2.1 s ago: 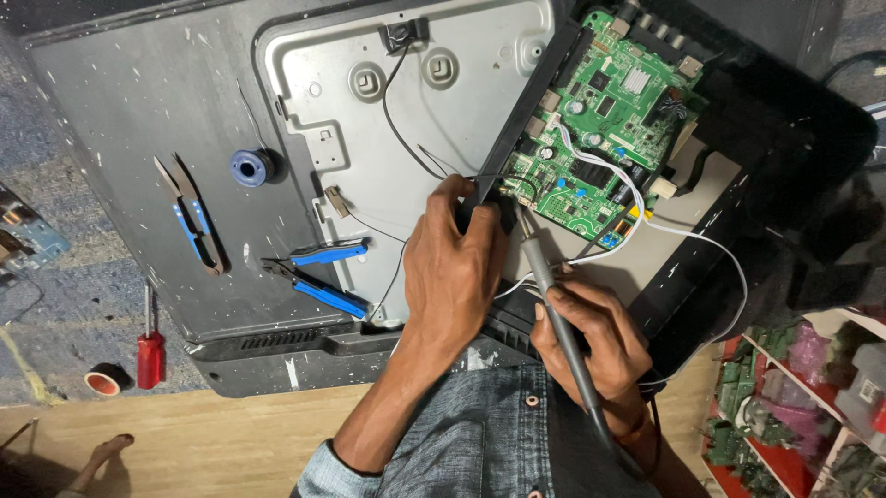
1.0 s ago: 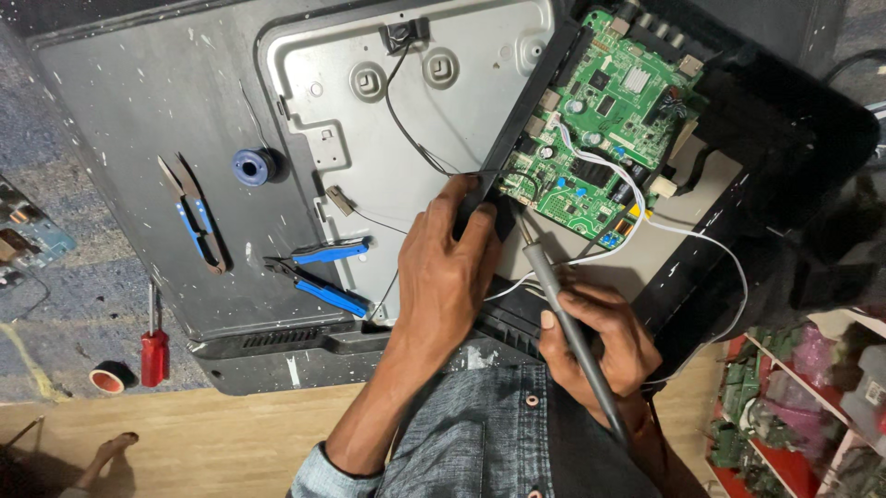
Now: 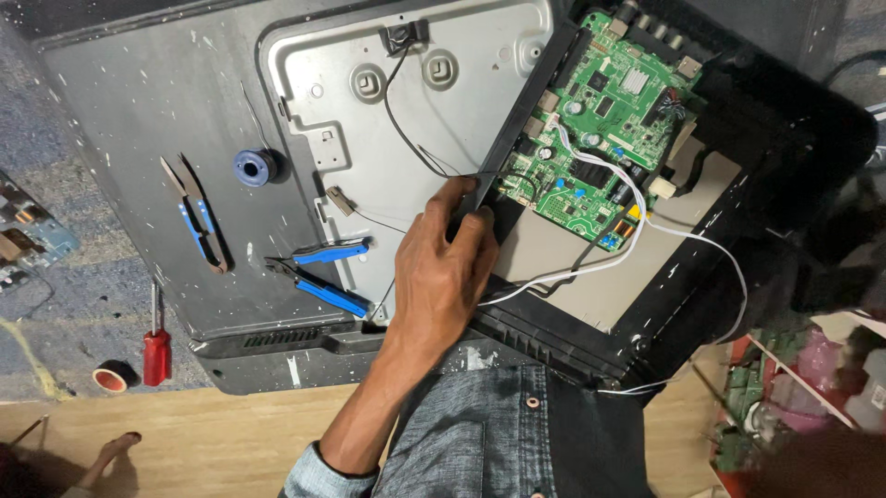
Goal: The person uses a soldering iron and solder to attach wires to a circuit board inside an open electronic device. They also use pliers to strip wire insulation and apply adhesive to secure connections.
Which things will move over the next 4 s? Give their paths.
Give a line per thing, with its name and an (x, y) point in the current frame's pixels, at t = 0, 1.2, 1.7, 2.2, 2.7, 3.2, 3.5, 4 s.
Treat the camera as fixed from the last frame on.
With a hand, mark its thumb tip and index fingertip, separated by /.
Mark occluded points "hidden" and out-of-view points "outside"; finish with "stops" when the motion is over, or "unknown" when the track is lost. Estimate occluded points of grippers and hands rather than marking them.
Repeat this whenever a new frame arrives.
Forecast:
grey soldering iron: hidden hidden hidden (634, 335) (569, 324) (571, 319) (564, 322) (550, 317)
left hand: (489, 237)/(484, 212) (484, 249)/(472, 231) (495, 246)/(482, 224) (494, 243)/(488, 218) (502, 247)/(493, 214) (486, 254)/(490, 229) (489, 257)/(491, 233) (496, 255)/(492, 232)
right hand: (736, 375)/(787, 363) (796, 308)/(828, 281) (780, 332)/(822, 304) (656, 356)/(658, 319) (547, 324)/(572, 302) (554, 320)/(579, 297) (549, 322)/(570, 300) (537, 316)/(542, 286)

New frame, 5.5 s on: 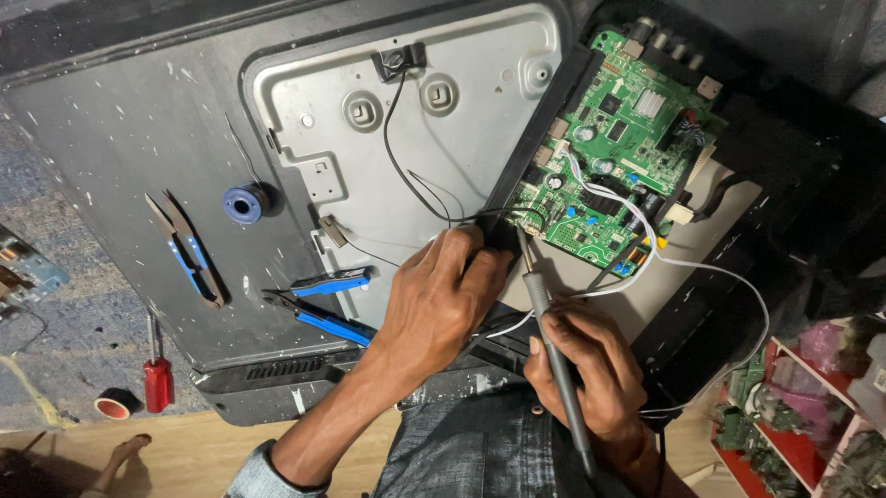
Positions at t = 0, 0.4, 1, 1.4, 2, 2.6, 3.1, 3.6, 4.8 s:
left hand: (501, 274)/(496, 251) (503, 273)/(495, 256) (497, 266)/(491, 250) (494, 264)/(488, 250) (477, 281)/(486, 256) (481, 280)/(489, 252) (483, 278)/(489, 253) (485, 279)/(493, 250) (491, 279)/(493, 255)
right hand: (539, 337)/(551, 310) (545, 349)/(563, 325) (541, 337)/(554, 313) (536, 337)/(555, 312) (546, 341)/(566, 316) (536, 335)/(548, 312) (536, 330)/(543, 308) (534, 326)/(540, 304) (535, 331)/(546, 308)

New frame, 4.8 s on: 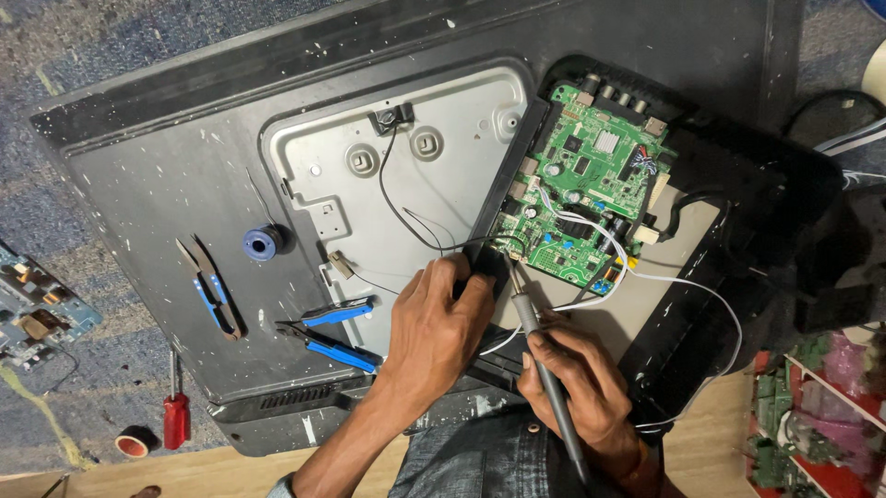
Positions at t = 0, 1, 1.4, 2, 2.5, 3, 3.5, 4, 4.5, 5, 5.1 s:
grey soldering iron: (539, 353) (543, 354) (538, 353) (537, 352) (544, 355) (547, 355) (540, 353) (556, 368) (738, 352) (712, 348) (711, 350)
left hand: (486, 306)/(485, 283) (484, 303)/(486, 282) (486, 302)/(486, 281) (485, 303)/(487, 280) (486, 303)/(486, 281) (485, 302)/(486, 278) (486, 303)/(488, 278) (487, 300)/(483, 279) (473, 300)/(467, 279) stops
right hand: (530, 354)/(538, 331) (534, 355)/(543, 333) (527, 352)/(533, 331) (528, 348)/(534, 328) (534, 353)/(546, 332) (537, 354)/(548, 329) (530, 350)/(541, 327) (543, 376)/(563, 351) (695, 371)/(727, 351) (684, 369)/(733, 345) (685, 370)/(732, 344)

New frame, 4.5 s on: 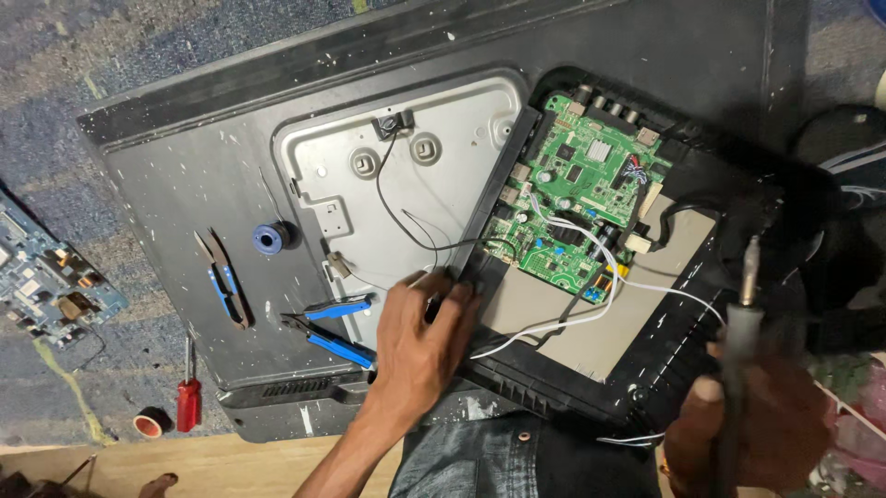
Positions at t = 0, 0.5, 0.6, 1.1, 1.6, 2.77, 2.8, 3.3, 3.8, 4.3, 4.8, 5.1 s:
grey soldering iron: (738, 371) (709, 365) (709, 366) outside outside hidden hidden hidden hidden hidden hidden hidden
white handheld magnifier: hidden hidden hidden outside outside outside outside outside outside (531, 237) (546, 250) (538, 265)
left hand: (471, 304)/(465, 282) (470, 305)/(474, 279) (469, 308)/(472, 281) (460, 298)/(453, 260) (382, 281)/(355, 250) (430, 344)/(412, 318) (429, 341)/(409, 313) (477, 330)/(455, 302) (438, 284)/(418, 257) (453, 266)/(439, 240) (478, 260)/(467, 229) (483, 265)/(479, 238)
right hand: (693, 387)/(727, 369) (680, 385)/(731, 362) (682, 385)/(732, 361) (874, 360)/outside outside (874, 259)/(835, 281) (860, 261)/(836, 279) outside outside (554, 253)/(547, 229) (541, 273)/(570, 235) (532, 286)/(559, 251)

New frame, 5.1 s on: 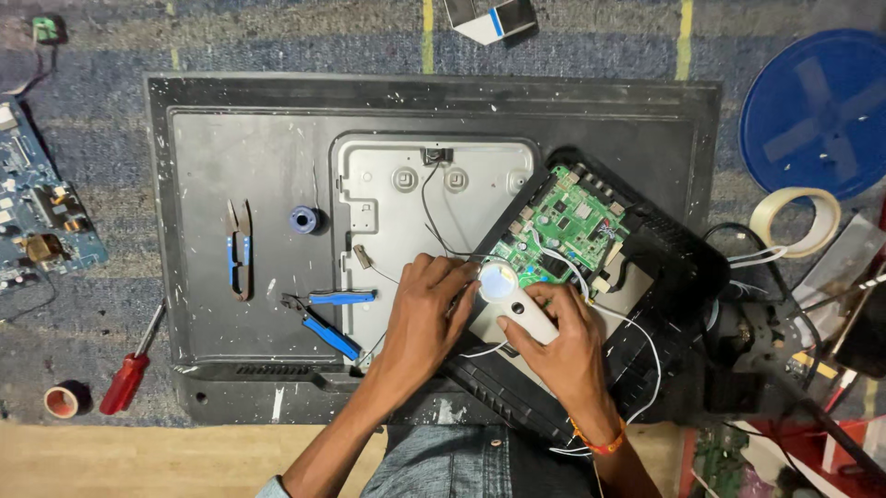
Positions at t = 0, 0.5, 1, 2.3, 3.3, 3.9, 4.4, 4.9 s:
white handheld magnifier: (515, 300) (515, 305) (515, 315) (519, 320) (776, 133) (768, 57) (779, 160) (779, 160)
left hand: (475, 289)/(476, 266) (468, 295)/(479, 266) (465, 301)/(476, 273) (447, 305)/(466, 278) (363, 294)/(360, 270) (383, 293)/(399, 265) (421, 304)/(417, 284) (438, 327)/(439, 310)
right hand: (505, 320)/(531, 294) (503, 325)/(530, 301) (501, 339)/(531, 314) (507, 342)/(537, 315) (807, 26)/(773, 30) (704, 15)/outside unknown

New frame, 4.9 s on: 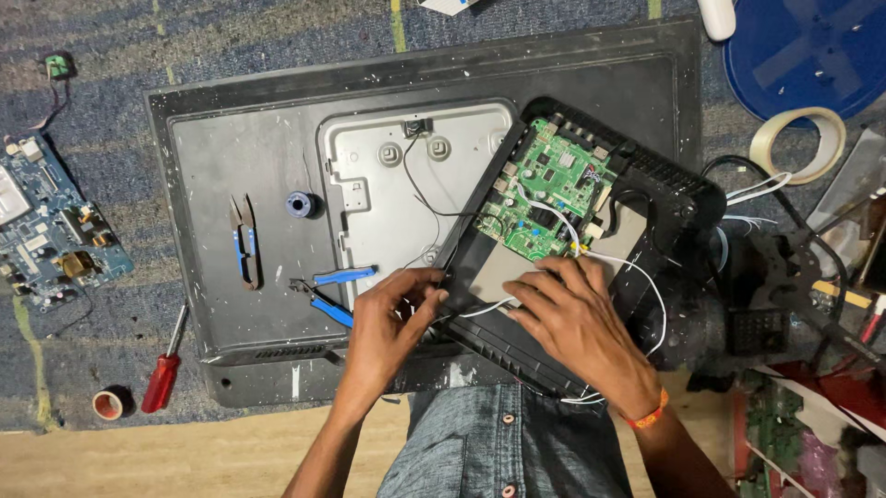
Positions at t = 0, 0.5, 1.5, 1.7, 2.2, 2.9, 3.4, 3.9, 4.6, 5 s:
left hand: (439, 293)/(440, 278) (440, 307)/(438, 293) (455, 317)/(454, 303) (459, 313)/(457, 302) (463, 327)/(462, 312) (469, 303)/(471, 279) (454, 274)/(482, 236) (464, 300)/(458, 283) (437, 360)/(425, 349) (437, 368)/(434, 350)
right hand: (514, 317)/(510, 286) (511, 280)/(511, 260) (493, 245)/(489, 217) (490, 237)/(484, 215) (492, 241)/(491, 228) (503, 269)/(495, 252) (504, 282)/(499, 265) (521, 326)/(519, 313) (488, 347)/(483, 333) (486, 354)/(483, 336)

